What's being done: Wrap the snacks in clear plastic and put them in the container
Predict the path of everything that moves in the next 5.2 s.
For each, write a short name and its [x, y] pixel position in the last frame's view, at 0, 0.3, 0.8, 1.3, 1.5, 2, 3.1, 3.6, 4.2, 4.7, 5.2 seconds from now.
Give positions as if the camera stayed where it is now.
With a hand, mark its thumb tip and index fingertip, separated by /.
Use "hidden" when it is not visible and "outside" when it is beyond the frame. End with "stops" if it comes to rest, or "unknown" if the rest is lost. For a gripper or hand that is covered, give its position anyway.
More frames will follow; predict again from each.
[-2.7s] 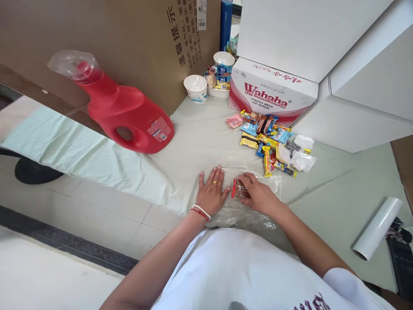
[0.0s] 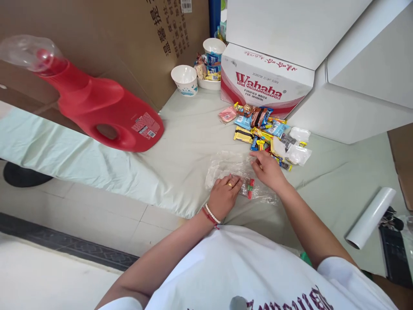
clear plastic sheet: [242, 175] [240, 176] [234, 174] [243, 179] [242, 181] [238, 181] [239, 180] [242, 184] [252, 184] [248, 187] [242, 183]
brown snack packet with red ends: [244, 187] [244, 186] [241, 187] [245, 185] [244, 185] [237, 184] [233, 182] [233, 184] [241, 183] [244, 187] [241, 184]
left hand: [238, 188]/[243, 180] [237, 189]/[243, 181] [238, 188]/[243, 182] [238, 188]/[243, 181] [238, 189]/[243, 181] [237, 188]/[238, 187] [223, 177]/[214, 165] [233, 162]/[221, 159] [247, 186]/[249, 183] [242, 199]/[250, 184] [236, 193]/[243, 180]
right hand: [251, 163]/[247, 155] [242, 160]/[242, 158] [246, 179]/[244, 180] [243, 169]/[243, 167] [244, 169]/[242, 170] [244, 192]/[233, 181] [242, 191]/[231, 184] [241, 191]/[230, 185] [244, 199]/[234, 192] [264, 188]/[262, 186] [247, 180]/[245, 181]

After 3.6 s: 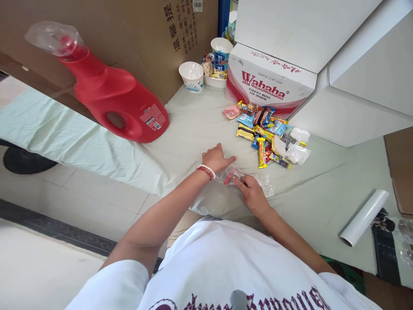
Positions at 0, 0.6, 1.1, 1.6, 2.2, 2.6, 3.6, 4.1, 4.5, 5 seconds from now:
clear plastic sheet: [242, 178] [252, 178] [248, 181] [242, 177] [238, 177] [246, 173] hidden [333, 148] stops
brown snack packet with red ends: [234, 177] [242, 177] [244, 182] [242, 178] [238, 178] [245, 175] hidden [332, 148] stops
white paper bowl with blue print: [192, 76] [192, 76] [192, 76] [192, 76] [192, 76] [192, 76] [192, 76] [190, 72] [202, 94] [238, 168]
crumpled wad of plastic: hidden hidden hidden hidden hidden hidden hidden hidden [202, 96] [223, 133]
left hand: [235, 157]/[224, 154] [247, 180]/[249, 178] [242, 193]/[250, 179] [237, 185]/[244, 174] [237, 179]/[232, 175] [244, 182]/[246, 177] [199, 191]/[202, 184] [201, 93]/[197, 76] [203, 113]/[205, 111] [232, 190]/[243, 189]
right hand: [241, 185]/[231, 179] [244, 192]/[235, 186] [263, 183]/[262, 182] [248, 174]/[245, 176] [247, 175]/[243, 176] [252, 183]/[245, 176] unknown

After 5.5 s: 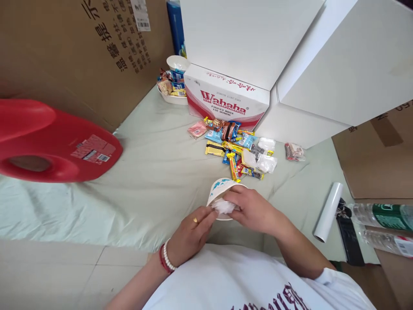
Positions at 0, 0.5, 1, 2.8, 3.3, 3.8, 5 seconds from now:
white paper bowl with blue print: [226, 198] [219, 199] [210, 204] [335, 137] hidden hidden hidden
crumpled wad of plastic: [223, 206] [265, 187] [280, 143] stops
white plastic container: [174, 96] [174, 96] [174, 96] [174, 96] [174, 96] [172, 94] [173, 157]
bunch of assorted snack packets: [172, 84] [172, 84] [172, 84] [172, 84] [172, 84] [172, 83] [165, 153]
left hand: [208, 220]/[222, 212] [210, 219]/[218, 214] [199, 226]/[207, 222] [184, 218]/[190, 202] [164, 139]/[167, 142] [183, 108]/[187, 99] [192, 177]/[188, 174]
right hand: [229, 210]/[221, 206] [269, 190]/[268, 184] [263, 155]/[264, 150] [343, 137]/[351, 137] [279, 211]/[276, 204] [269, 223]/[269, 214] [270, 220]/[268, 213]

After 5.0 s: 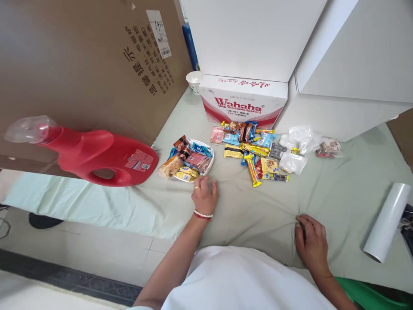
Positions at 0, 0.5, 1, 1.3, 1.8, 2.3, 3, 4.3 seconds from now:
white plastic container: [194, 162] [195, 166] [248, 165] [255, 132] [274, 173] [376, 179] [362, 174] [362, 174]
bunch of assorted snack packets: [188, 159] [187, 164] [235, 155] [243, 141] stops
clear plastic sheet: [293, 163] [293, 163] [293, 163] [293, 163] [293, 163] [293, 163] [293, 163] [298, 181]
left hand: [213, 180]/[210, 176] [202, 185]/[200, 185] [233, 185]/[231, 187] [242, 138]/[236, 147] [248, 175]/[246, 178] [253, 203]/[255, 204] [215, 189]/[218, 191] [247, 206]/[248, 203]
right hand: [297, 225]/[296, 218] [298, 225]/[296, 218] [298, 225]/[295, 217] [298, 225]/[295, 217] [313, 225]/[305, 207] [361, 202]/[367, 198] [287, 189]/[281, 187] [302, 189]/[304, 187]

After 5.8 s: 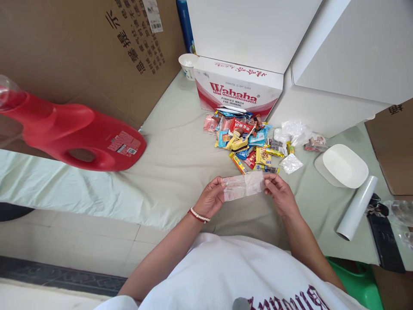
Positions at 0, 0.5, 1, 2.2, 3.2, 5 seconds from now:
clear plastic sheet: [244, 185] [233, 188] [241, 182] [241, 182] [235, 194] [243, 197]
left hand: [227, 185]/[222, 187] [213, 187]/[209, 187] [218, 187]/[212, 189] [226, 196]/[224, 200] [224, 192]/[220, 195] [225, 197]/[225, 201]
right hand: [267, 180]/[265, 180] [252, 189]/[253, 189] [269, 179]/[270, 176] [232, 184]/[235, 189] [239, 193]/[238, 188] [260, 172]/[264, 167]

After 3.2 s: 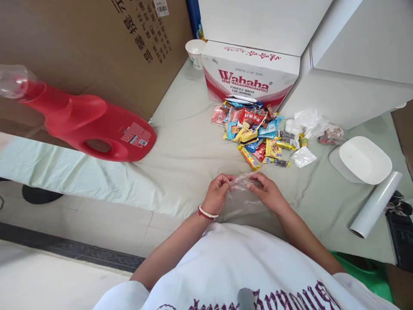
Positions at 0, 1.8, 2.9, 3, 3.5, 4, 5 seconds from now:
clear plastic sheet: [244, 186] [252, 189] [254, 198] [254, 201] [243, 198] [238, 199] [238, 190]
left hand: [233, 184]/[229, 186] [234, 188]/[233, 192] [229, 195]/[234, 180] [237, 195]/[241, 179] [220, 175]/[221, 183] [208, 181]/[204, 174] [224, 187]/[226, 174]
right hand: [248, 185]/[247, 179] [270, 164]/[274, 159] [276, 203]/[274, 194] [269, 202]/[269, 185] [267, 186]/[266, 187] [266, 194]/[266, 182] [254, 199]/[248, 186]

